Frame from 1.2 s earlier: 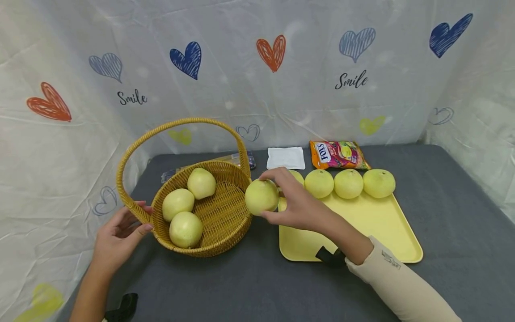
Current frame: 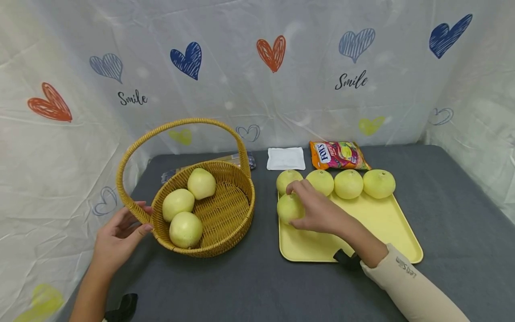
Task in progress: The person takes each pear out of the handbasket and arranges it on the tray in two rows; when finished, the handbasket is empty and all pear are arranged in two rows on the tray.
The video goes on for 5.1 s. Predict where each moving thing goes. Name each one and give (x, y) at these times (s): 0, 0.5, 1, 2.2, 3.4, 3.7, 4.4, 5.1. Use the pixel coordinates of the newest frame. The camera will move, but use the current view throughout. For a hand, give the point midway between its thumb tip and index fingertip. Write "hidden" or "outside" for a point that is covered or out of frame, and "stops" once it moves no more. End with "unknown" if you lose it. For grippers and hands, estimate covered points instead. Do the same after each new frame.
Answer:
yellow-green pear: (186, 230) (186, 230) (186, 230) (203, 212) (208, 206) (208, 206) (212, 204) (230, 205)
right hand: (287, 208) (286, 208) (242, 204) (198, 209) (202, 205) (201, 205) (205, 202) (222, 203)

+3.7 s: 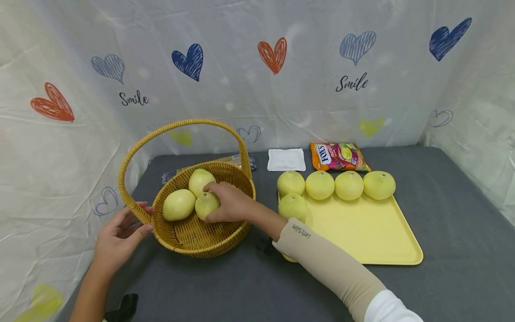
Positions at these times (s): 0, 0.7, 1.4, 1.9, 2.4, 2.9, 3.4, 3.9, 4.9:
yellow-green pear: (208, 207) (213, 205) (231, 205) (254, 205) (278, 202) (302, 198) (319, 195) (323, 204) (324, 209)
right hand: (202, 205) (206, 202) (223, 204) (246, 203) (271, 199) (296, 194) (312, 192) (319, 201) (318, 208)

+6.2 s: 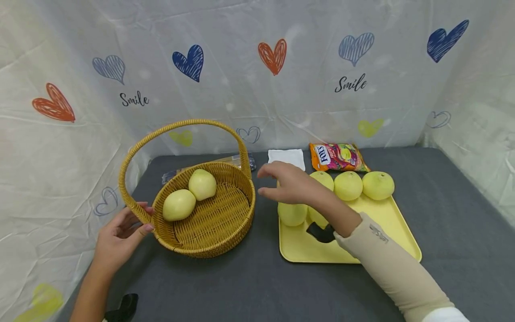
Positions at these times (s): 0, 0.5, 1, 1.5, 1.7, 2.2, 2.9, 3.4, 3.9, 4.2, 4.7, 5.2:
yellow-green pear: (203, 184) (203, 184) (202, 184) (202, 184) (202, 184) (208, 193) (212, 196) (214, 199) (215, 202) (217, 203) (230, 204) (260, 201)
right hand: (257, 187) (210, 187) (192, 190) (193, 185) (194, 188) (196, 195) (204, 194) (207, 197) (208, 201) (210, 203) (222, 203) (253, 200)

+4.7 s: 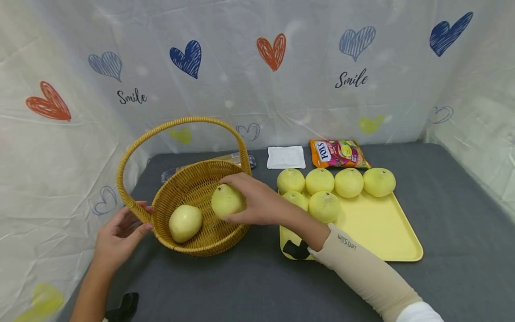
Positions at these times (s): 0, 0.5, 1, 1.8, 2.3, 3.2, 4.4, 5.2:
yellow-green pear: (229, 202) (259, 199) (296, 202) (348, 205) (359, 205) stops
right hand: (221, 201) (252, 198) (290, 200) (343, 203) (354, 202) (353, 206) (277, 199) (176, 230)

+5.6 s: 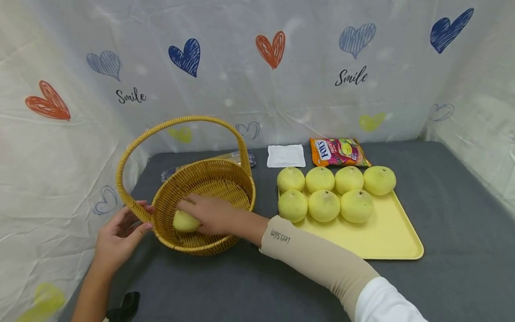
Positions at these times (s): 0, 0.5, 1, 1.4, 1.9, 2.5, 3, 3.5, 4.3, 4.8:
yellow-green pear: (188, 217) (204, 201) (204, 200) (203, 200) (206, 201) (220, 203) (243, 204) (275, 205) (338, 204) (373, 201)
right hand: (185, 219) (202, 201) (200, 201) (199, 201) (202, 201) (216, 202) (239, 203) (271, 204) (335, 203) (371, 200)

